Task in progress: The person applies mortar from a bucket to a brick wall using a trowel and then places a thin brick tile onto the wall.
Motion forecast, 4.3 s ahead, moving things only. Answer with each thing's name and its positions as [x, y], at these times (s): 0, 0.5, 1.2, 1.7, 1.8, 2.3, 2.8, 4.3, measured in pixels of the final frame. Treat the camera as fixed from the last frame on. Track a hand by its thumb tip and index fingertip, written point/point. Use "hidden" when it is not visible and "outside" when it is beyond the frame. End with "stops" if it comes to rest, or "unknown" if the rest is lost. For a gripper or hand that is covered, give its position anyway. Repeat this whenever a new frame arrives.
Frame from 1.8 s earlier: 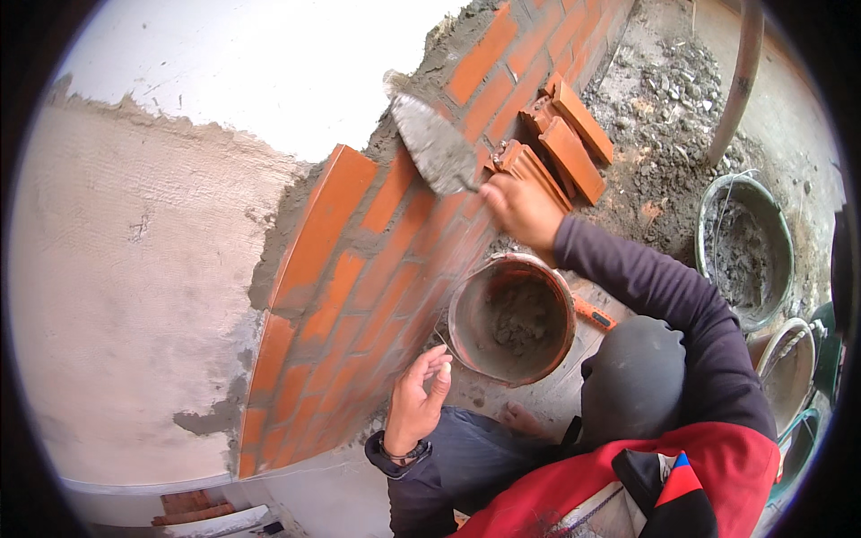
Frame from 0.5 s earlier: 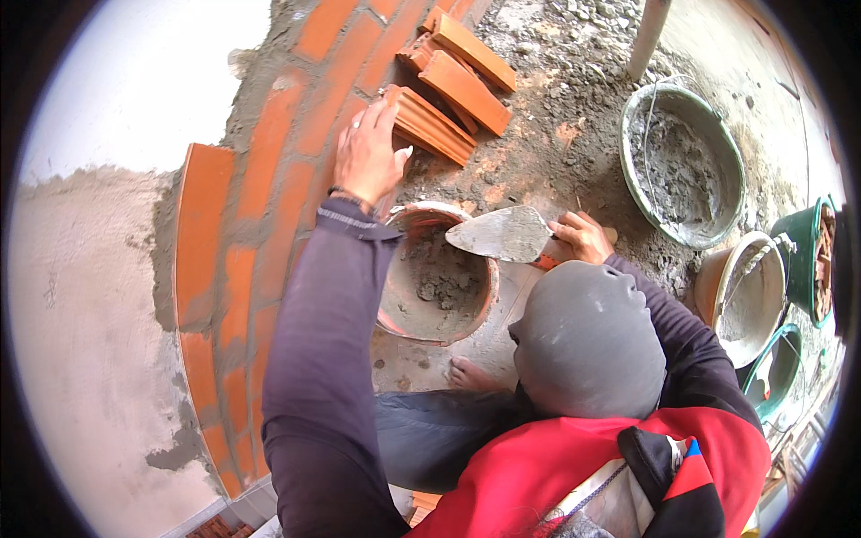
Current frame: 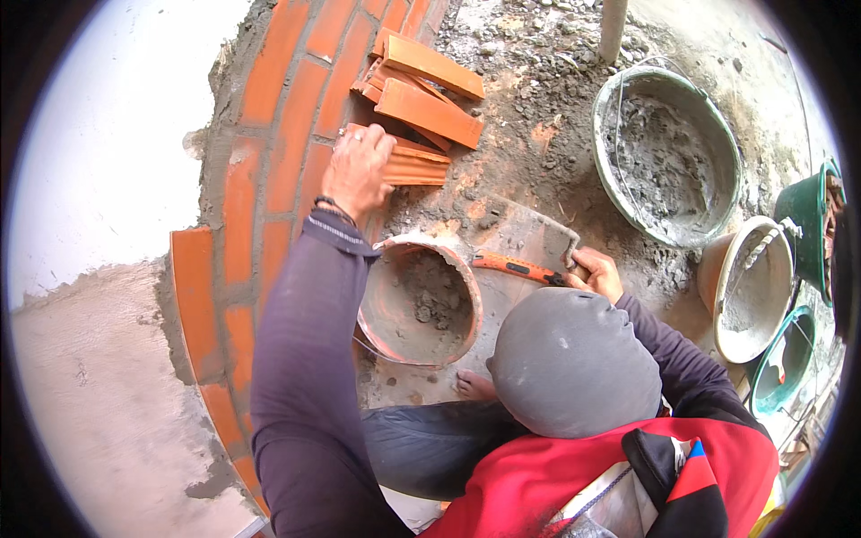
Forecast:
steel trowel with wooden handle: [541, 237] [556, 85] [741, 121] [722, 181] [708, 176] [744, 165] [714, 148] [695, 231]
thin orange brick tile with ribbed back: [401, 149] [345, 165] [507, 165] [572, 144] [570, 141] [587, 133] [577, 138] [579, 149]
left hand: [379, 183]/[386, 143] [237, 201]/[263, 163] [440, 170]/[491, 148] [497, 144]/[555, 130] [498, 144]/[552, 131] [524, 112]/[567, 107] [527, 108]/[565, 112] [523, 121]/[574, 125]
right hand: [568, 274]/[568, 264] [573, 210]/[561, 202] [742, 226]/[739, 225] [702, 299]/[705, 286] [693, 297]/[699, 286] [760, 245]/[770, 247] [747, 170]/[753, 168] [731, 224]/[754, 241]

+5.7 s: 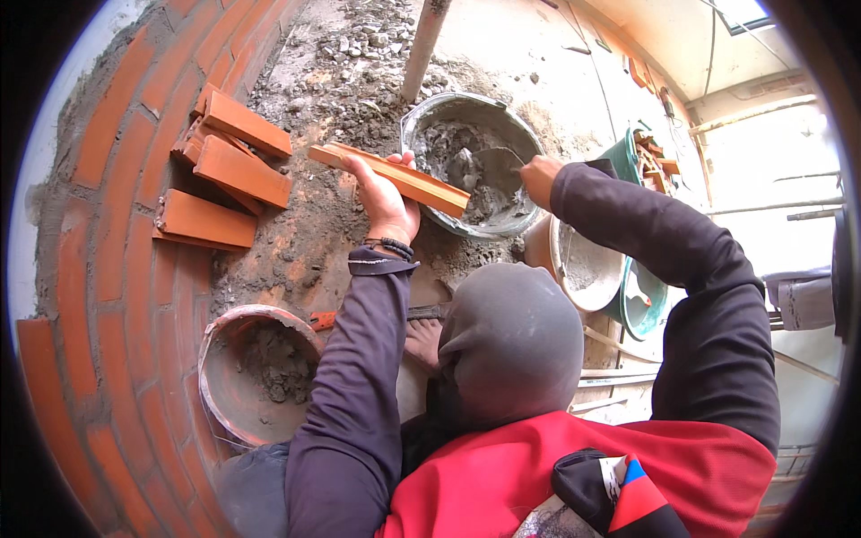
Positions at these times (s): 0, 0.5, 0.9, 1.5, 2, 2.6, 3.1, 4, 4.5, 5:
steel trowel with wooden handle: [495, 167] [485, 187] [515, 165] [490, 162] [480, 189] [493, 152] [486, 148] [479, 177] [476, 176] [456, 141]
thin orange brick tile with ribbed back: [390, 178] [379, 185] [373, 173] [402, 192] [400, 187] [441, 167] [448, 177] [396, 170] [398, 163] [396, 173]
left hand: [335, 162]/[376, 156] [322, 169]/[371, 157] [313, 159]/[341, 150] [356, 157]/[383, 153] [354, 156]/[377, 150] [396, 153]/[435, 134] [402, 160]/[443, 142] [353, 159]/[382, 133] [351, 152]/[385, 122] [344, 142]/[377, 119]
right hand: [527, 185]/[528, 187] [529, 210]/[538, 214] [538, 222]/[541, 212] [525, 202]/[525, 202] [527, 220]/[529, 228] [511, 255]/[509, 234] [511, 257]/[512, 237] [563, 232]/[566, 226] [563, 222]/[567, 237] [544, 172]/[556, 177]

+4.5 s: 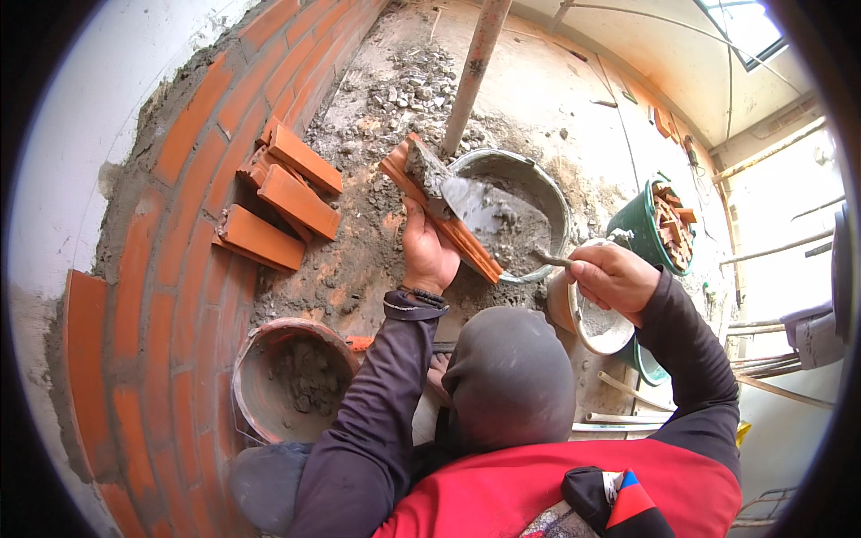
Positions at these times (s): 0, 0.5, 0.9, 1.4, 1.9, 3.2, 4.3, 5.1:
steel trowel with wooden handle: [506, 226] [490, 195] [485, 168] [539, 181] [517, 228] [531, 211] [513, 217] [538, 203]
thin orange brick tile with ribbed back: [441, 210] [438, 218] [440, 231] [431, 241] [444, 248] [424, 203] [422, 198] [384, 209]
left hand: [402, 196]/[432, 174] [397, 187]/[425, 170] [400, 195]/[429, 182] [389, 203]/[416, 193] [410, 211]/[438, 200] [378, 191]/[404, 169] [370, 189]/[395, 154] [327, 177]/[356, 151]
right hand: [576, 267]/[580, 281] [562, 224]/[573, 229] [558, 184]/[575, 191] [585, 199]/[593, 193] [554, 229]/[560, 232] [577, 298]/[562, 281] [555, 320]/[559, 279] [576, 234]/[583, 234]

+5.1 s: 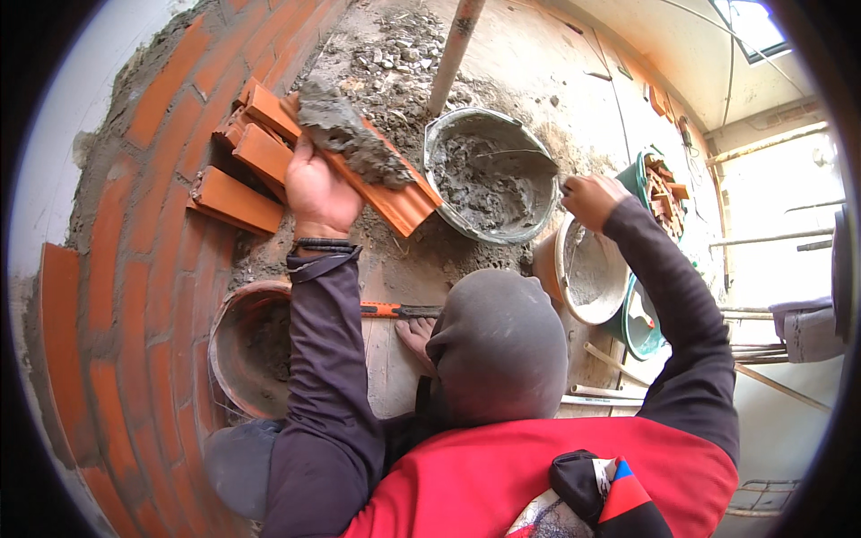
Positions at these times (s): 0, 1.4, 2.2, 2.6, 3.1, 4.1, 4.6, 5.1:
steel trowel with wooden handle: [525, 164] [469, 164] [481, 155] [461, 141] [485, 152] [507, 182] [497, 191] [498, 196]
thin orange brick tile with ribbed back: [361, 164] [331, 181] [316, 187] [337, 182] [337, 182] [355, 176] [373, 164] [371, 168]
left hand: [302, 132]/[332, 106] [277, 161]/[300, 132] [276, 165]/[298, 138] [287, 159]/[310, 132] [284, 158]/[307, 132] [305, 163]/[327, 137] [316, 156]/[340, 120] [315, 163]/[340, 125]
right hand: [565, 197]/[572, 197] [518, 197]/[528, 196] [560, 146]/[558, 156] [498, 157]/[509, 162] [530, 177]/[539, 184] [563, 232]/[553, 234] [520, 273]/[525, 244] [526, 265]/[535, 250]

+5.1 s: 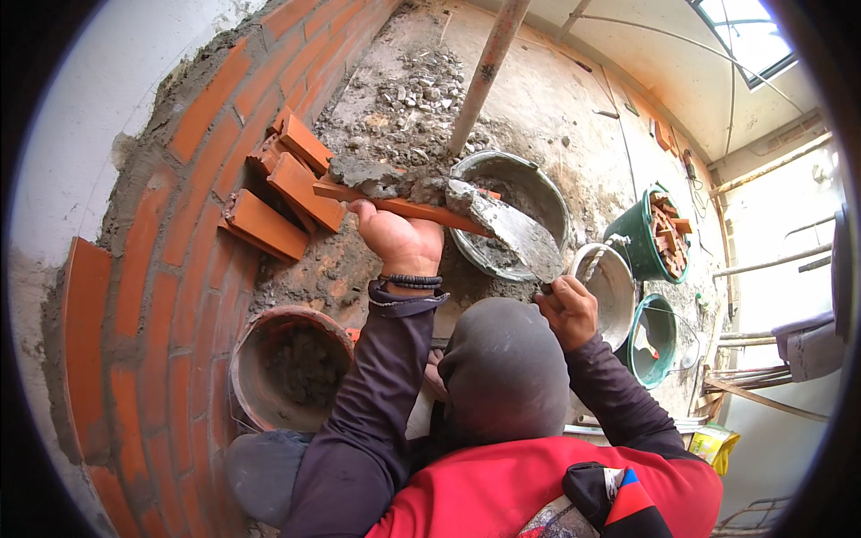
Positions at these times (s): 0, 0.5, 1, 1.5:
steel trowel with wooden handle: [518, 237] [532, 214] [507, 222] [514, 243]
thin orange brick tile with ribbed back: [404, 206] [362, 194] [345, 207] [359, 204]
left hand: [353, 196]/[376, 162] [311, 181]/[336, 153] [291, 195]/[314, 167] [306, 187]/[334, 162]
right hand: [542, 300]/[550, 287] [568, 267]/[574, 261] [542, 240]/[540, 240] [549, 262]/[558, 271]

